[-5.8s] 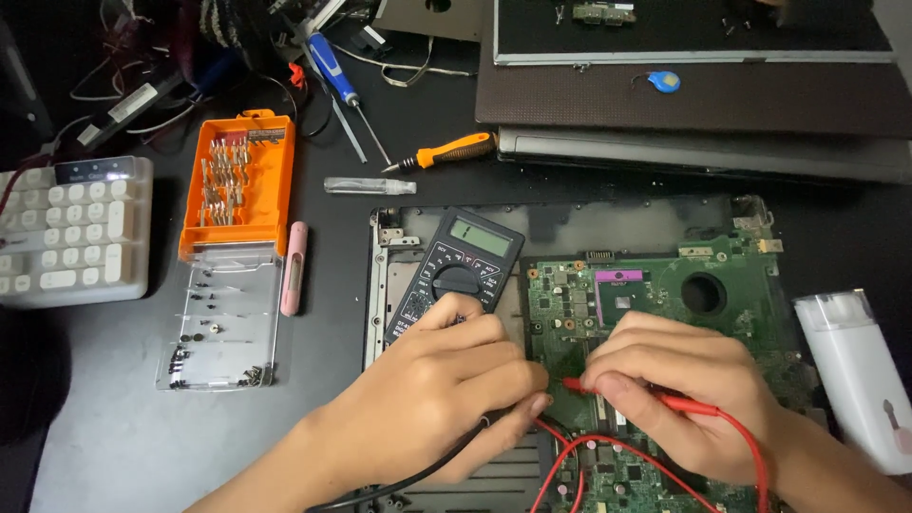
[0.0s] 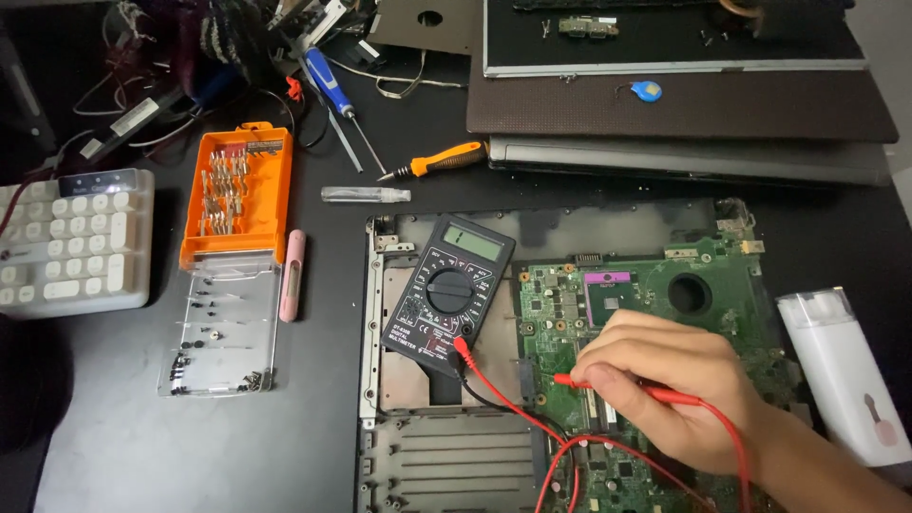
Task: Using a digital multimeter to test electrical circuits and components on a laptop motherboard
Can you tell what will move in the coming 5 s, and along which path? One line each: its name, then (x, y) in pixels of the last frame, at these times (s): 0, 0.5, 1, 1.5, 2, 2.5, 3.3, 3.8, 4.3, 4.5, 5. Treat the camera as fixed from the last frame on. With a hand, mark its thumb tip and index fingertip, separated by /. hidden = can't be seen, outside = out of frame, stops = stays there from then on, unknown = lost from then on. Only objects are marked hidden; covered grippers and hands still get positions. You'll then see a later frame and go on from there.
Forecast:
red multimeter probe: (648, 392) (651, 400) (681, 380) (735, 446) (722, 461) (720, 461) (725, 461) (727, 468) (731, 462) (729, 464) (737, 462)
right hand: (591, 373)/(581, 383) (590, 377)/(584, 394) (631, 363)/(602, 368) (681, 413)/(667, 411) (669, 417)/(660, 425) (670, 420)/(662, 426) (675, 421)/(668, 430) (669, 426)/(660, 430) (675, 423)/(669, 428) (677, 421)/(664, 431) (690, 422)/(678, 428)

